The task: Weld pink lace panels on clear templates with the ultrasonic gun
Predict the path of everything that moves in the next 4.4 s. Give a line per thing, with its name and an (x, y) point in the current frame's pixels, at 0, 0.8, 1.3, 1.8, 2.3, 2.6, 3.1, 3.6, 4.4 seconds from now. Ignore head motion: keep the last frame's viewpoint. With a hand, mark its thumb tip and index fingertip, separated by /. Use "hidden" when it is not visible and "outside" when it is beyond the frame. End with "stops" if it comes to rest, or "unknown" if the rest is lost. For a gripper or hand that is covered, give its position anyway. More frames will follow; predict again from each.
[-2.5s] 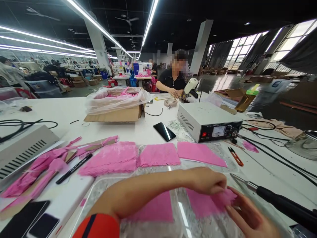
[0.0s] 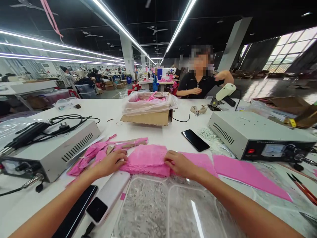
sheer pink lace piece: hidden (185, 164) (185, 164) (194, 176) (203, 199) (192, 218) (191, 222) stops
left hand: (128, 158)/(127, 162) (177, 167)/(177, 160) (180, 164)/(179, 158) (168, 187)/(169, 194) (182, 198)/(182, 205) (161, 221)/(161, 228) (171, 173)/(172, 174) (174, 166)/(173, 169) (179, 163)/(176, 164)
right hand: (168, 159)/(168, 162) (200, 170)/(195, 171) (196, 172)/(193, 169) (216, 187)/(203, 181) (234, 207)/(216, 198) (240, 233)/(221, 231) (188, 173)/(184, 172) (190, 172)/(185, 173) (183, 161)/(181, 165)

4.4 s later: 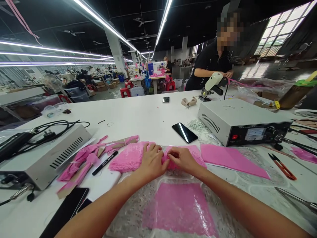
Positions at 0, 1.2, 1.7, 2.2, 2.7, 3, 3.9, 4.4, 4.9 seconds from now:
sheer pink lace piece: (182, 155) (250, 167) (262, 188) (260, 188) (268, 208) (264, 207) (257, 206) stops
left hand: (166, 158)/(164, 158) (219, 173)/(219, 177) (222, 181)/(223, 185) (219, 175)/(220, 178) (233, 213)/(236, 223) (237, 217)/(248, 222) (212, 157)/(209, 152) (213, 159)/(210, 153) (213, 160)/(211, 154)
right hand: (169, 155)/(168, 159) (285, 172)/(288, 180) (311, 225)/(311, 232) (308, 225)/(309, 234) (316, 235)/outside outside (235, 163)/(230, 163) stops

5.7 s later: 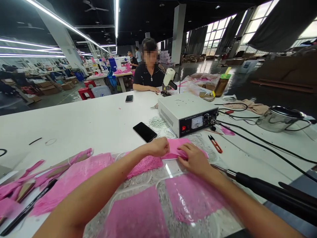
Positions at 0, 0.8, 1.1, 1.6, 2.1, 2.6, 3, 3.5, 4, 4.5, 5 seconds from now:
plain pink mesh piece: (176, 147) (203, 189) (210, 190) (192, 182) (192, 181) (202, 192) (183, 192) (115, 237) (115, 234) (125, 228) (121, 229)
plain pink mesh piece: hidden (199, 191) (203, 193) (204, 195) (204, 198) (205, 200) (204, 193) stops
left hand: (174, 153)/(173, 149) (184, 204)/(183, 213) (185, 201)/(185, 212) (235, 206)/(228, 201) (226, 193)/(230, 200) (223, 184)/(227, 189) (175, 175)/(172, 181) outside outside outside outside
right hand: (180, 154)/(178, 151) (229, 191)/(220, 192) (240, 193)/(227, 187) (236, 190)/(227, 186) (237, 189)/(226, 184) (243, 195)/(237, 187) (196, 201)/(193, 193) (155, 230)/(143, 237) (164, 224)/(150, 230) (163, 188)/(161, 194) (160, 190)/(155, 194)

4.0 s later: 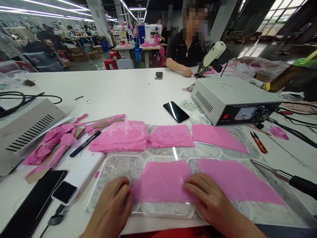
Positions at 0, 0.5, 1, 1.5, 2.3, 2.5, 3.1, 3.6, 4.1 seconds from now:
plain pink mesh piece: (162, 181) (165, 180) (163, 180) (180, 165) stops
plain pink mesh piece: (237, 180) (237, 180) (237, 180) (237, 180) (234, 177) (226, 177) stops
right hand: (198, 189)/(185, 189) (193, 163)/(191, 167) (191, 164)/(186, 165) (239, 190)/(232, 187) (263, 200)/(257, 195) (300, 201)/(288, 194) (287, 192)/(276, 191) (280, 187)/(272, 187) (278, 186)/(269, 186)

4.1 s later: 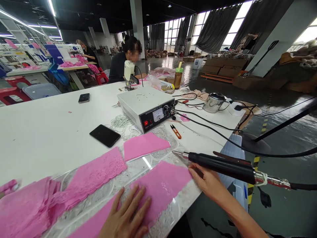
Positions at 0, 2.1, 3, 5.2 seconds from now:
plain pink mesh piece: (161, 186) (169, 182) stops
black ultrasonic welding gun: (223, 167) hidden (266, 175) hidden
left hand: (145, 219)/(151, 198) (170, 194)/(180, 181) (171, 198)/(179, 181) (152, 221)/(152, 193)

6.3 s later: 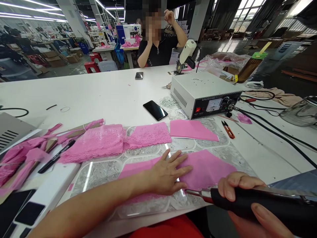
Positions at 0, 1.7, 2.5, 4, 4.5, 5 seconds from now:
black ultrasonic welding gun: (265, 205) (240, 205) (248, 210) hidden hidden (121, 206)
left hand: (188, 187)/(192, 168) (154, 199)/(163, 190) (153, 210)/(165, 193) (118, 193)/(129, 189) (97, 206)/(113, 201) (104, 209)/(113, 204)
right hand: (257, 202)/(243, 186) (246, 210)/(234, 195) (236, 208)/(223, 193) unknown

